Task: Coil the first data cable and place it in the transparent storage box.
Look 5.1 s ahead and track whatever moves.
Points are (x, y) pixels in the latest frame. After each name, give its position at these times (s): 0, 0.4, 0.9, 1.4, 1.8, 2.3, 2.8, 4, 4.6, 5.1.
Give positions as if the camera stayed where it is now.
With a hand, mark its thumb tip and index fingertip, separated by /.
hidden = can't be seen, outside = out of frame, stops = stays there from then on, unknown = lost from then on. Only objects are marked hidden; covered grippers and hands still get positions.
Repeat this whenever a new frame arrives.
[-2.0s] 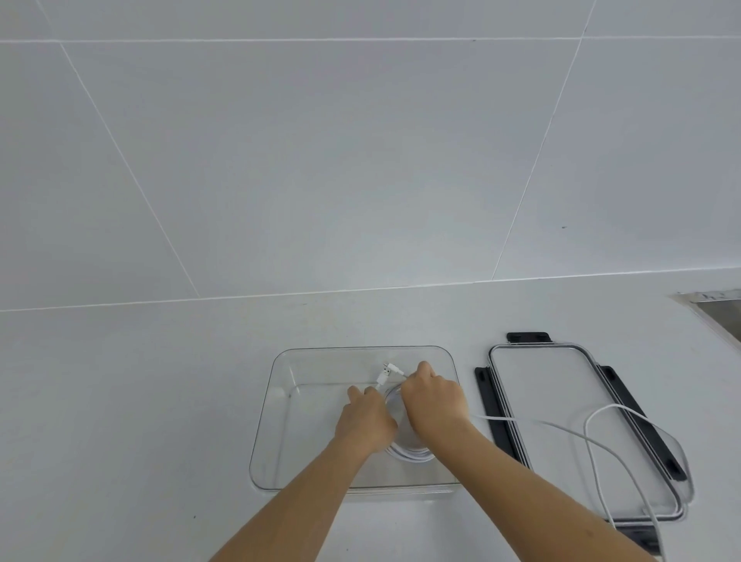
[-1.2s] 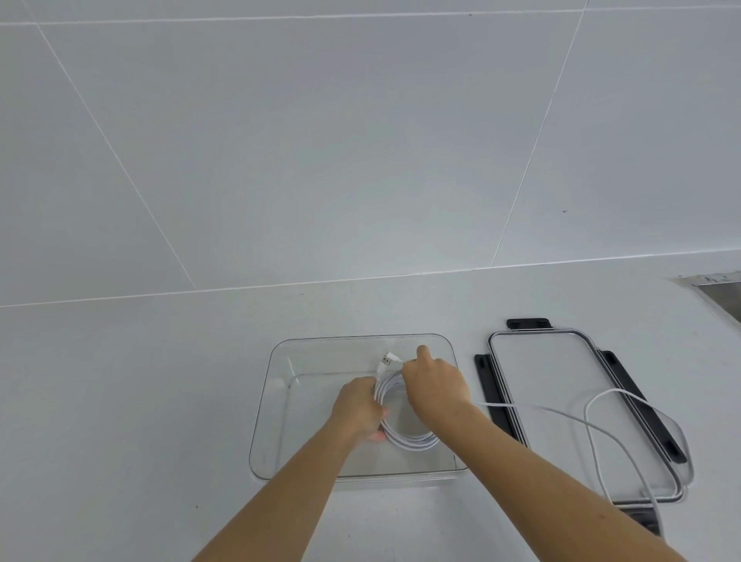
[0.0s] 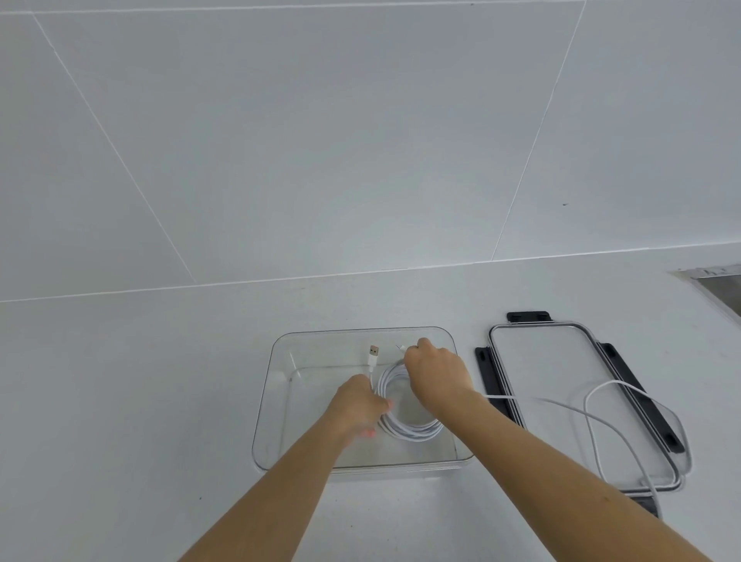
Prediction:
long white USB cable: (410, 402) (410, 404) (410, 409) (407, 414) (409, 417) (415, 418) (417, 416) (415, 412) (411, 409) (400, 420)
left hand: (389, 398)/(379, 393) (386, 412)/(385, 395) (382, 403)/(374, 395) (377, 395)/(372, 394) (386, 396)/(385, 397) (391, 416)/(387, 404) (390, 418)/(384, 406) (403, 395)/(390, 395) (389, 396)/(377, 394) (387, 399)/(382, 397)
right hand: (430, 368)/(413, 357) (425, 368)/(413, 359) (422, 372)/(410, 373) (421, 370)/(410, 370) (422, 371)/(416, 374) (415, 374)/(409, 369) (416, 376)/(411, 379) (396, 399)/(404, 389) (417, 364)/(399, 374) (407, 391)/(401, 392)

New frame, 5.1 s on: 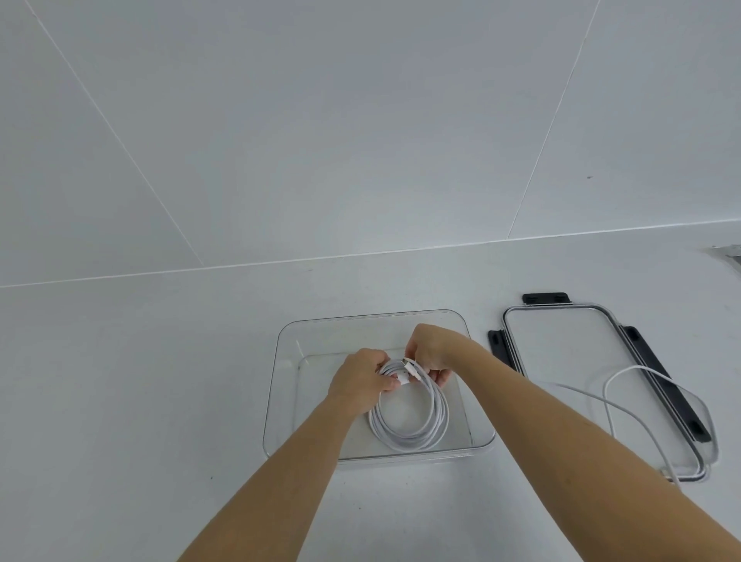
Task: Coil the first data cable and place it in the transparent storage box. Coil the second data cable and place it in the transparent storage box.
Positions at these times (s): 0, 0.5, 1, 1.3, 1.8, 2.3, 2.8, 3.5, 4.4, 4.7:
long white USB cable: (409, 406) (414, 412) (427, 394) (429, 392) (426, 393) (425, 391) (427, 390) (433, 394) stops
short white USB-C cable: (634, 414) (634, 414) (634, 414) (634, 414) (634, 414) (634, 414) (634, 414) (634, 414) (634, 414) (644, 436)
left hand: (396, 383)/(391, 380) (392, 377)/(396, 372) (393, 358)/(391, 360) (397, 358)/(395, 368) (399, 377)/(382, 369) (399, 390)/(391, 389) (401, 373)/(388, 388) (482, 299)/(467, 279) (565, 410)/(570, 368) (547, 378)/(548, 372)
right hand: (416, 376)/(411, 376) (425, 357)/(415, 357) (429, 324)/(427, 324) (432, 337)/(435, 339) (443, 348)/(427, 343) (441, 345)/(425, 341) (425, 333)/(431, 332) (543, 301)/(553, 256) (617, 442)/(624, 423) (643, 435)/(632, 437)

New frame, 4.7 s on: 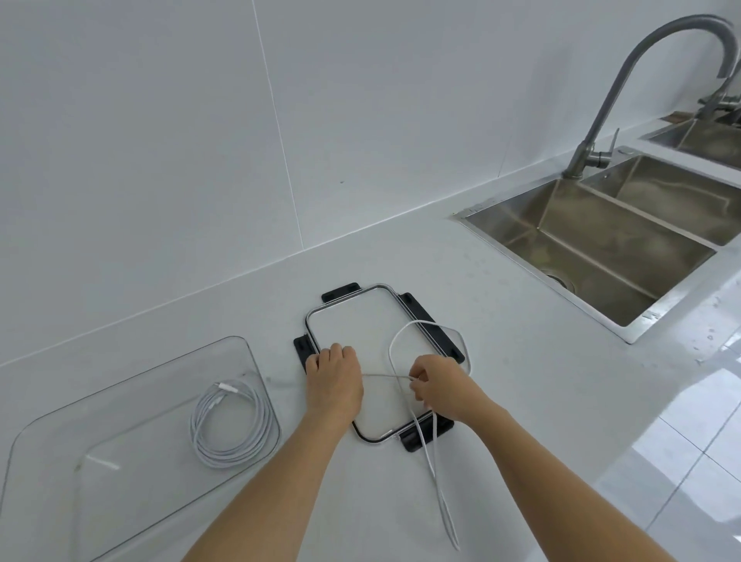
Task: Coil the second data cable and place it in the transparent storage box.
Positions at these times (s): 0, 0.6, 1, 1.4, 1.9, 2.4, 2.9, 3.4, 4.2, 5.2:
short white USB-C cable: (411, 380) (433, 329) (361, 236) (252, 208) (156, 354) (151, 360) (23, 296) (116, 261) (265, 221) (140, 307)
left hand: (347, 363)/(350, 356) (346, 294)/(346, 325) (163, 202)/(184, 230) outside/(27, 194) (43, 280)/(102, 284) (185, 317)/(215, 344) outside (31, 256)/outside (238, 274)/(234, 302) (143, 308)/(151, 346)
right hand: (417, 379)/(413, 383) (405, 277)/(401, 273) (389, 246)/(393, 240) (352, 235)/(359, 238) (234, 316)/(239, 318) (203, 333)/(208, 338) (181, 271)/(200, 279) (292, 325)/(282, 326) (318, 241)/(295, 178) (210, 230)/(222, 254)

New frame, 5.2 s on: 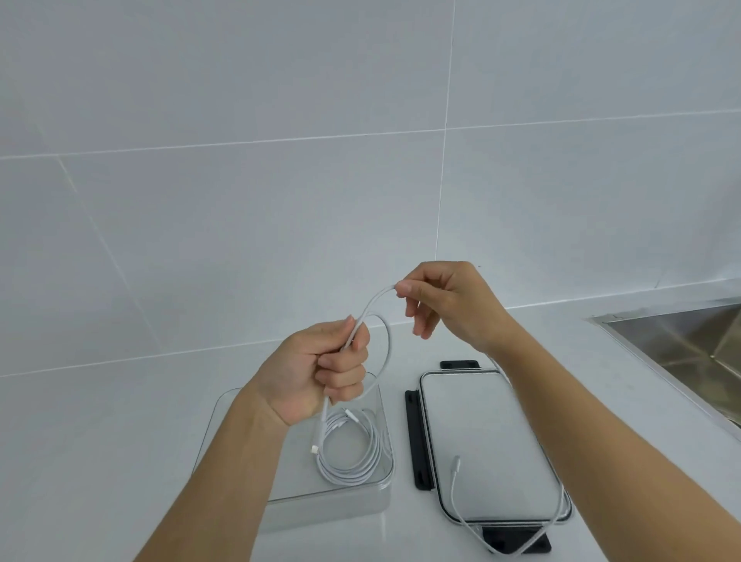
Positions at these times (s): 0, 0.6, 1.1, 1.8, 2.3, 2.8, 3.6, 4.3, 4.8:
short white USB-C cable: (368, 319) (315, 299) (293, 336) (329, 363) (313, 339) (321, 341) (223, 289) (283, 339) (287, 371)
left hand: (363, 321)/(356, 347) (277, 283)/(282, 293) (239, 275)/(247, 305) (330, 319)/(327, 358) (286, 283)/(274, 327) (297, 283)/(291, 321) (152, 266)/(142, 300) (266, 284)/(266, 335) (288, 306)/(295, 349)
right hand: (396, 283)/(401, 300) (426, 306)/(434, 303) (368, 370)/(369, 374) (325, 331)/(336, 335) (330, 305)/(311, 311) (332, 300)/(323, 316) (396, 299)/(394, 300) (290, 337)/(285, 343) (283, 337)/(271, 330)

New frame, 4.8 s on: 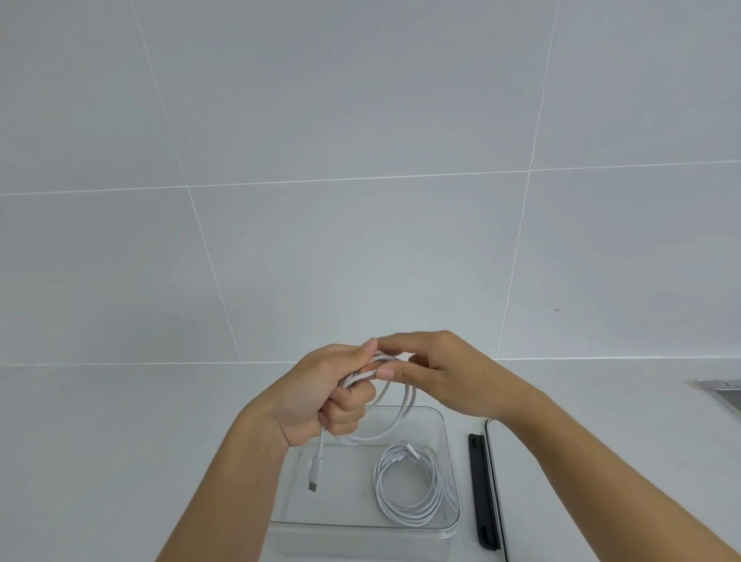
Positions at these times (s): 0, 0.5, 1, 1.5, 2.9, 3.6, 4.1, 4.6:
short white USB-C cable: (373, 400) (391, 369) (374, 359) (383, 360) (376, 368) (409, 393) (420, 390) (420, 395)
left hand: (379, 337)/(382, 379) (363, 323)/(385, 351) (343, 315)/(350, 340) (352, 325)/(359, 347) (347, 328)/(352, 345) (388, 345)/(396, 363) (376, 371)/(390, 384) (395, 397)/(387, 393)
right hand: (371, 365)/(358, 357) (402, 324)/(401, 350) (410, 363)/(412, 377) (396, 346)/(403, 349) (416, 352)/(408, 378) (404, 349)/(392, 350) (421, 342)/(412, 353) (412, 347)/(404, 357)

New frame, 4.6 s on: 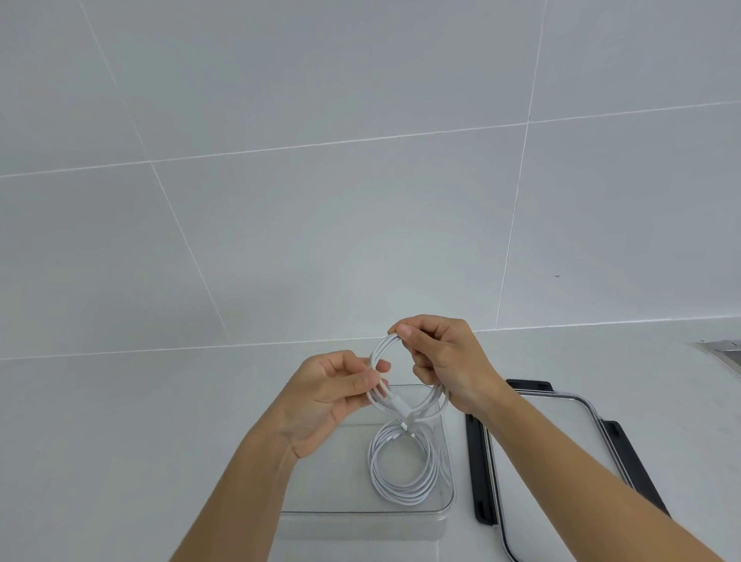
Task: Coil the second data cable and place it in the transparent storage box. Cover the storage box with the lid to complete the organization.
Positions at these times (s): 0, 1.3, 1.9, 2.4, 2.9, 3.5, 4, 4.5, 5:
short white USB-C cable: (406, 379) (373, 371) (354, 385) (339, 407) (323, 442) (326, 470) stops
left hand: (378, 382)/(369, 380) (336, 359)/(345, 360) (333, 371)/(329, 367) (319, 388)/(315, 381) (303, 415)/(300, 417) (302, 443)/(311, 436) (319, 428)/(316, 419) (389, 382)/(374, 367) (568, 393)/(517, 344)
right hand: (398, 327)/(389, 338) (374, 399)/(360, 403) (375, 377)/(370, 361) (368, 384)/(362, 373) (349, 430)/(355, 436) (349, 448)/(346, 439) (344, 433)/(348, 425) (401, 407)/(394, 380) (567, 401)/(585, 344)

